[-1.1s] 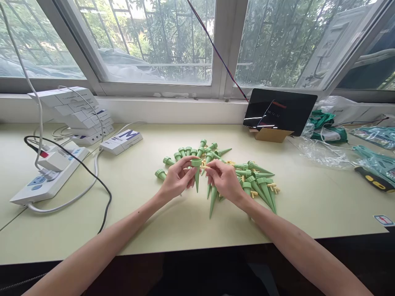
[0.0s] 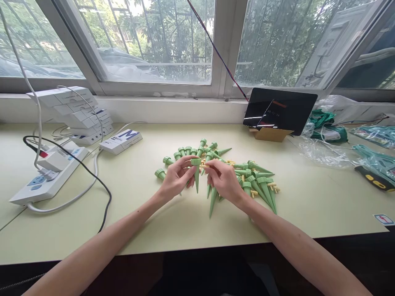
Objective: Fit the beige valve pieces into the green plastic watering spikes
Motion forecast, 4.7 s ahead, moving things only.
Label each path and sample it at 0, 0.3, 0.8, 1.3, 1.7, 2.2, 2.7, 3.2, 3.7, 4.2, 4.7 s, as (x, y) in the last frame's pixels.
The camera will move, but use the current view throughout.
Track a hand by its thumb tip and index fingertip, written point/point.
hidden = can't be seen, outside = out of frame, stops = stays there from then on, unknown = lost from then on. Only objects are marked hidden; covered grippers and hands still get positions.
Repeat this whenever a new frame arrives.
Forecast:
right hand: (206, 166)/(203, 171) (206, 167)/(206, 177) (206, 168)/(209, 180) (206, 169)/(209, 181) (206, 169)/(209, 182) (207, 169)/(210, 181) (205, 170)/(208, 180) (204, 171)/(208, 182) stops

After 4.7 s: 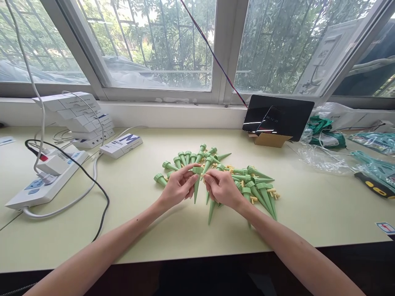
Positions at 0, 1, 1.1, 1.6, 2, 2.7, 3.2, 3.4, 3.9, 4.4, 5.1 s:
left hand: (199, 175)/(202, 167) (199, 176)/(202, 168) (199, 175)/(202, 168) (199, 176)/(202, 168) (199, 177)/(202, 167) (199, 175)/(204, 169) (201, 173)/(206, 171) (203, 175)/(208, 179) (203, 177)/(211, 179) (203, 177)/(210, 177) (203, 176)/(204, 175)

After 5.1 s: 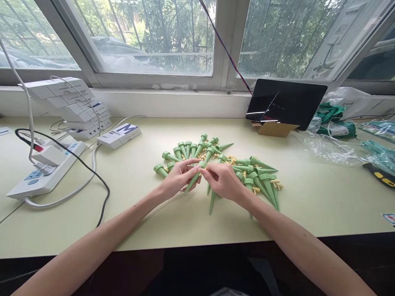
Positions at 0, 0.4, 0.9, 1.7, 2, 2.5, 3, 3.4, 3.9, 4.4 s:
green plastic watering spike: (195, 177) (196, 175) (196, 176) (195, 183) stops
left hand: (203, 167)/(204, 166) (200, 168)/(200, 162) (199, 169)/(197, 167) (199, 172)/(200, 169) (200, 173)/(199, 173) (200, 171)/(199, 171) (194, 164)/(194, 168) (194, 164)/(195, 169) stops
right hand: (202, 170)/(212, 181) (202, 169)/(206, 177) (202, 171)/(202, 176) (206, 169)/(202, 171) (205, 170)/(202, 171) (204, 170)/(200, 171) (203, 172)/(199, 174) stops

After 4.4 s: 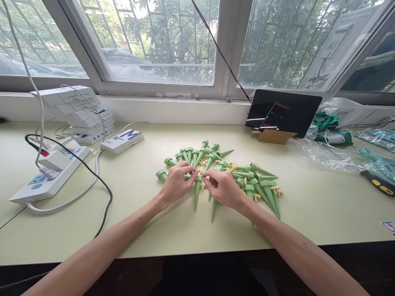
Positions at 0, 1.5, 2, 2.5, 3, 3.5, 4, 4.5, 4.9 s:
green plastic watering spike: (197, 191) (197, 191) (197, 191) (197, 191) (195, 190) (195, 189) (195, 186) (197, 177) (194, 174)
small beige valve piece: (203, 186) (203, 186) (203, 186) (203, 186) (202, 184) (201, 181) (203, 180) (202, 177) (201, 174)
left hand: (197, 172)/(198, 177) (201, 178)/(202, 176) (200, 179)/(201, 179) (201, 179)/(201, 180) (200, 177)/(200, 177) (199, 176)/(198, 176) (199, 175)/(199, 175) (196, 169)/(197, 167) (192, 166)/(194, 163)
right hand: (205, 180)/(201, 182) (206, 174)/(203, 177) (220, 158)/(217, 161) (219, 163)/(216, 162) (218, 163)/(217, 163) (215, 150)/(215, 153) (214, 166)/(212, 165) (213, 168)/(213, 169) (209, 174)/(210, 175)

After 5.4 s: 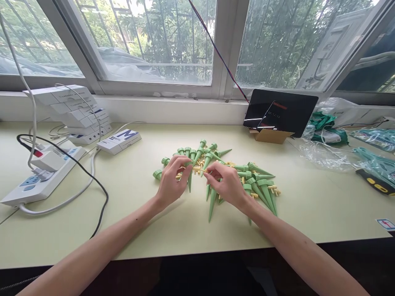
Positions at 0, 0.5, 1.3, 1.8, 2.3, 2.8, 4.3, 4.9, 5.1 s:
left hand: (191, 167)/(193, 164) (193, 168)/(196, 164) (198, 172)/(200, 161) stops

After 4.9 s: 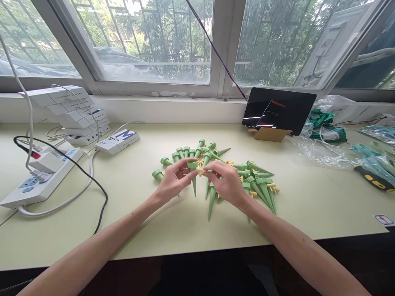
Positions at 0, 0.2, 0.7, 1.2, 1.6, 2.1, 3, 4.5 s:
right hand: (205, 172)/(202, 173) (205, 172)/(201, 174) (203, 173)/(202, 172) (203, 173)/(204, 173) (203, 172)/(205, 175) (205, 169)/(209, 182) (203, 173)/(203, 169) (204, 171)/(202, 173)

